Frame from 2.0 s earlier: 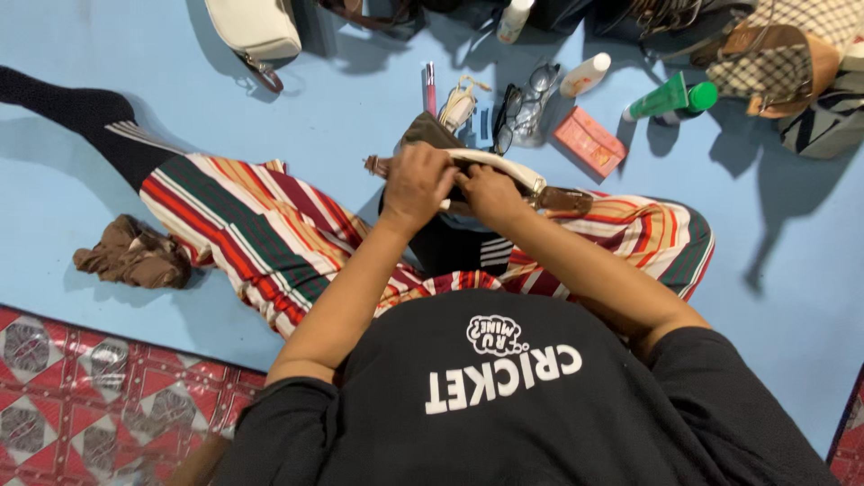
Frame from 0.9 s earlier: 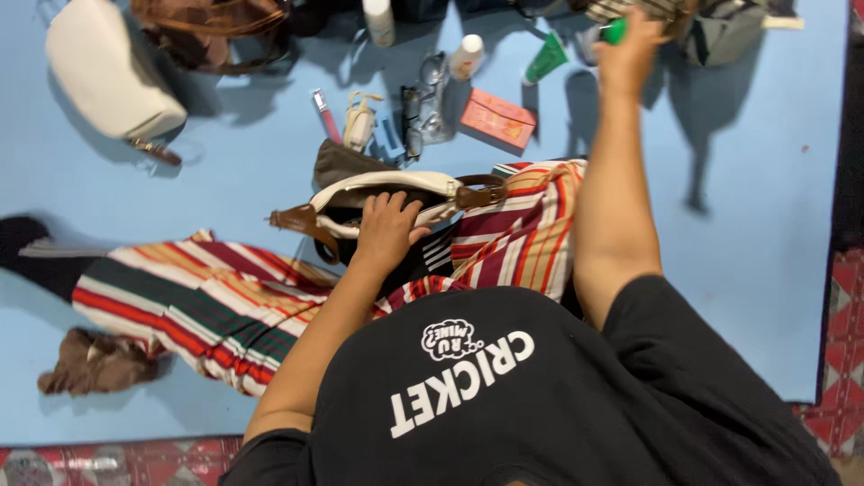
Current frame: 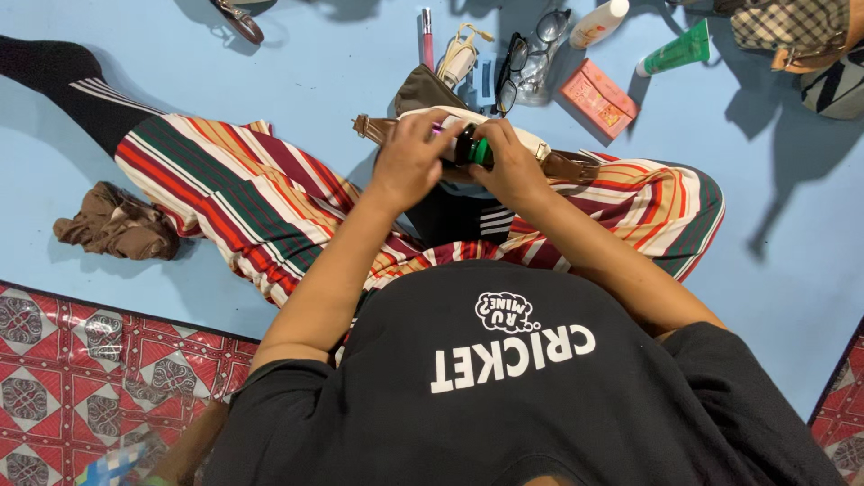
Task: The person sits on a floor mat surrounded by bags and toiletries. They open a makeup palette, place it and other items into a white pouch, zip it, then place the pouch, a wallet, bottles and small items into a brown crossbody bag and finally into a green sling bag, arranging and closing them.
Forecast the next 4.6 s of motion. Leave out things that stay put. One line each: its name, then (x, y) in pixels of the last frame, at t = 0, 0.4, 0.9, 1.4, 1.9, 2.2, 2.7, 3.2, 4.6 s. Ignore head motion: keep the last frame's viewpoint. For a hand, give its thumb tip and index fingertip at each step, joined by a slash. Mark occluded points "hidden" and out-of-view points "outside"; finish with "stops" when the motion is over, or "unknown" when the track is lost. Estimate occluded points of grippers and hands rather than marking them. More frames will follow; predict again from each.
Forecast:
left hand: (435, 162)/(457, 122) (440, 166)/(462, 122) (441, 157)/(459, 125) (442, 158)/(456, 120) (436, 167)/(437, 164) (437, 164)/(443, 161) (435, 156)/(447, 123) (408, 156)/(412, 100) (542, 150)/(534, 135)
right hand: (472, 171)/(478, 134) (488, 175)/(493, 156) (503, 170)/(506, 166) (511, 140)/(505, 126) (513, 134)/(506, 117) (506, 132)/(506, 112) (500, 180)/(497, 144) (533, 176)/(529, 132) (554, 172)/(556, 139)

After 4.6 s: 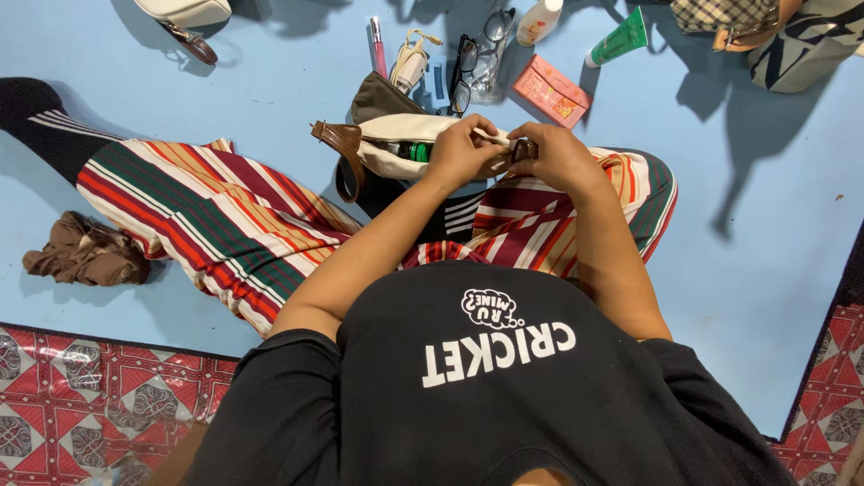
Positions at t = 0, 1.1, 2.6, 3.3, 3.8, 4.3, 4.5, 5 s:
cream handbag with brown handle: (416, 146) (434, 148) (818, 182) (792, 93) (730, 105) stops
white crossbody bag with long brown strap: (184, 9) (184, 9) (184, 9) (184, 9) (184, 9) (184, 9) outside outside
left hand: (502, 150)/(493, 135) (360, 145)/(302, 97) (514, 215)/(524, 189) (495, 215)/(503, 187) (428, 175)/(433, 159) (186, 19)/(161, 40) outside/(148, 26) outside
right hand: (513, 170)/(513, 138) (506, 190)/(497, 124) (854, 197)/outside (684, 67)/(745, 32) (427, 129)/(424, 100) (406, 189)/(385, 168) stops

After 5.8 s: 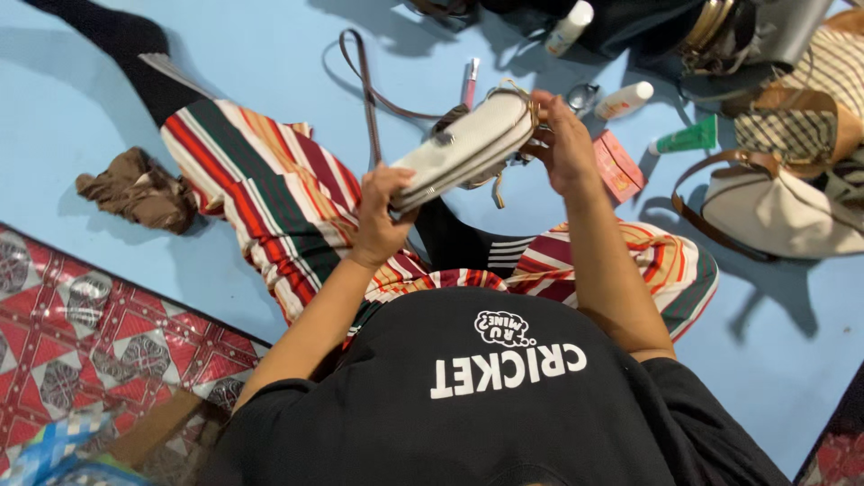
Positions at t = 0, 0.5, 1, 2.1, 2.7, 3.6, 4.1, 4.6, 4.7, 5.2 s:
white crossbody bag with long brown strap: (462, 149) (487, 179) (490, 184) (482, 181) (476, 184) (490, 192) (498, 186) (498, 189) (495, 197) (491, 177)
pink wallet: (617, 166) (617, 166) (617, 166) (617, 166) (617, 166) (617, 166) (581, 153) (579, 144) (543, 172) (502, 198)
left hand: (420, 202)/(406, 180) (449, 220)/(445, 185) (455, 227)/(469, 189) (475, 177)/(482, 156) (471, 191)/(478, 158) (455, 194)/(470, 182) (467, 219)/(483, 191) (461, 219)/(480, 196) (454, 210)/(476, 197) (457, 212)/(482, 179)
right hand: (560, 104)/(535, 101) (542, 159)/(538, 144) (540, 159)/(546, 158) (439, 235)/(440, 230) (498, 199)/(480, 185) (504, 220)/(494, 221) (588, 157)/(598, 144) (576, 163)/(586, 136) (550, 181)/(556, 156) (516, 203)/(501, 185)

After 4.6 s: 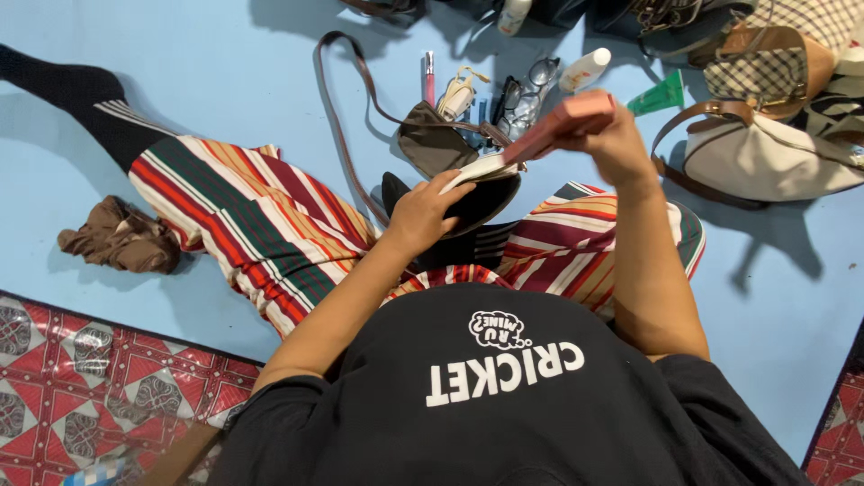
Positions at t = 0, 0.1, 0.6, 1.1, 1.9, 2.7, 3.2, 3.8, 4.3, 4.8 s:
white crossbody bag with long brown strap: (478, 186) (477, 194) (470, 175) (469, 204) (496, 196) (503, 175) (508, 180) (507, 177) (490, 182) (504, 177)
pink wallet: (556, 127) (522, 163) (483, 195) hidden hidden hidden hidden hidden hidden hidden
dark olive zip pouch: (435, 139) (435, 139) (435, 139) (435, 139) (492, 75) (490, 219) hidden hidden hidden hidden
small cream keychain pouch: (456, 99) (456, 99) (456, 99) (456, 99) (456, 99) (456, 99) (456, 99) (456, 99) (446, 88) (497, 64)
left hand: (447, 219)/(464, 193) (440, 210)/(459, 194) (442, 213)/(462, 176) (421, 222)/(455, 205) (456, 209)/(468, 186) (466, 181)/(464, 160) (471, 190)/(473, 170) (468, 183)/(467, 164) (454, 192)/(469, 189) (470, 197)/(477, 176)
right hand: (557, 146)/(564, 116) (531, 169)/(534, 143) (500, 196)/(482, 179) (505, 123)/(496, 116) (510, 95)/(520, 74) (511, 215)/(497, 205) (489, 216)/(478, 207) (464, 212)/(477, 210) (459, 93)/(438, 79) (486, 95)/(499, 55)

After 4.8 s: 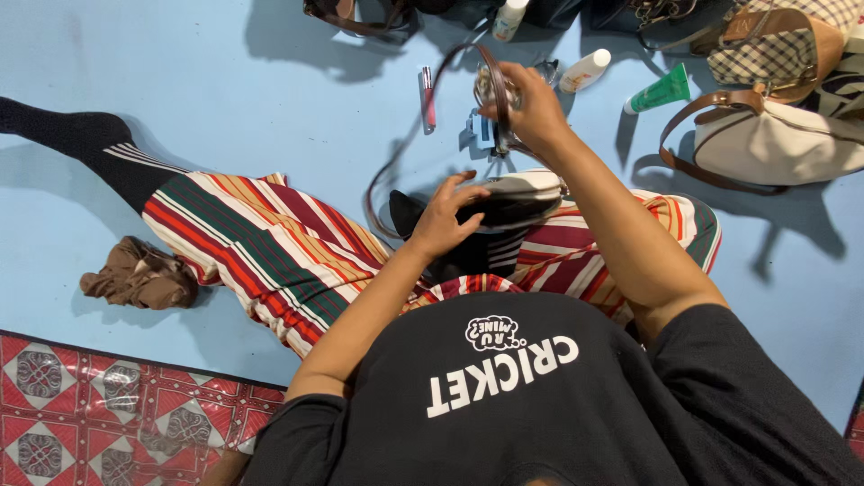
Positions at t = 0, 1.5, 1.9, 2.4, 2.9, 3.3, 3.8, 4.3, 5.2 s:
white crossbody bag with long brown strap: (510, 198) (504, 184) (504, 183) (488, 201) (490, 192) (492, 191) (494, 187) (497, 190) (501, 184)
small cream keychain pouch: (494, 89) (487, 197) hidden hidden hidden hidden hidden hidden hidden
left hand: (477, 220)/(483, 199) (474, 218)/(480, 177) (475, 215)/(481, 181) (464, 232)/(466, 184) (461, 216)/(462, 182) (460, 216)/(460, 180) (460, 214)/(459, 179) (460, 217)/(460, 180) (427, 224)/(429, 180)
right hand: (486, 119)/(496, 79) (486, 207)/(502, 185) (481, 214)/(491, 204) (498, 177)/(496, 169) (509, 125)/(493, 120) (517, 116)/(505, 104) (577, 80)/(596, 48) (576, 77)/(584, 48) (450, 222)/(444, 218)

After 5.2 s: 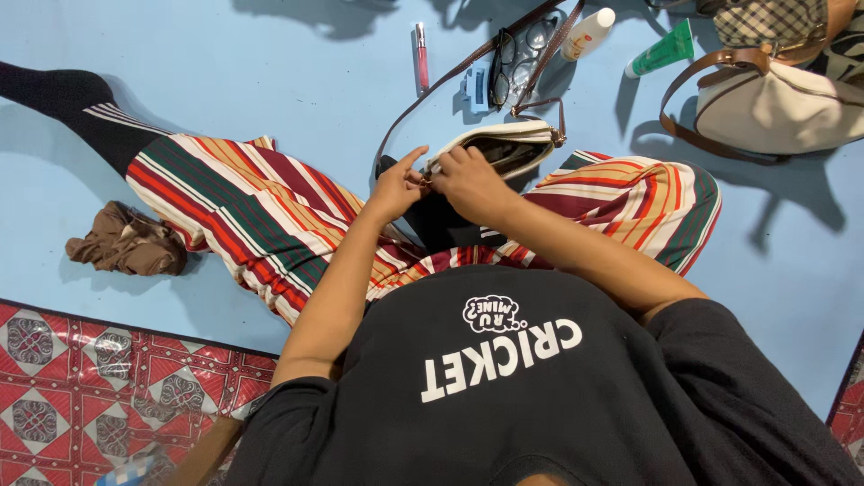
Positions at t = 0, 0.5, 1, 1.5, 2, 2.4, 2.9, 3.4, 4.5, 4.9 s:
left hand: (423, 193)/(425, 147) (421, 186)/(422, 149) (421, 187)/(426, 153) (425, 192)/(427, 161) (421, 192)/(423, 162) (419, 197)/(419, 158) (466, 161)/(462, 140) (461, 156)/(461, 143) (453, 136)/(463, 131) (412, 123)/(438, 118)
right hand: (446, 188)/(440, 183) (436, 196)/(431, 186) (440, 195)/(429, 184) (476, 161)/(471, 153) (562, 147)/(568, 136) (570, 141)/(571, 137) (557, 135)/(547, 132) (554, 138)/(546, 133) (473, 163)/(473, 163) (425, 177)/(420, 165)

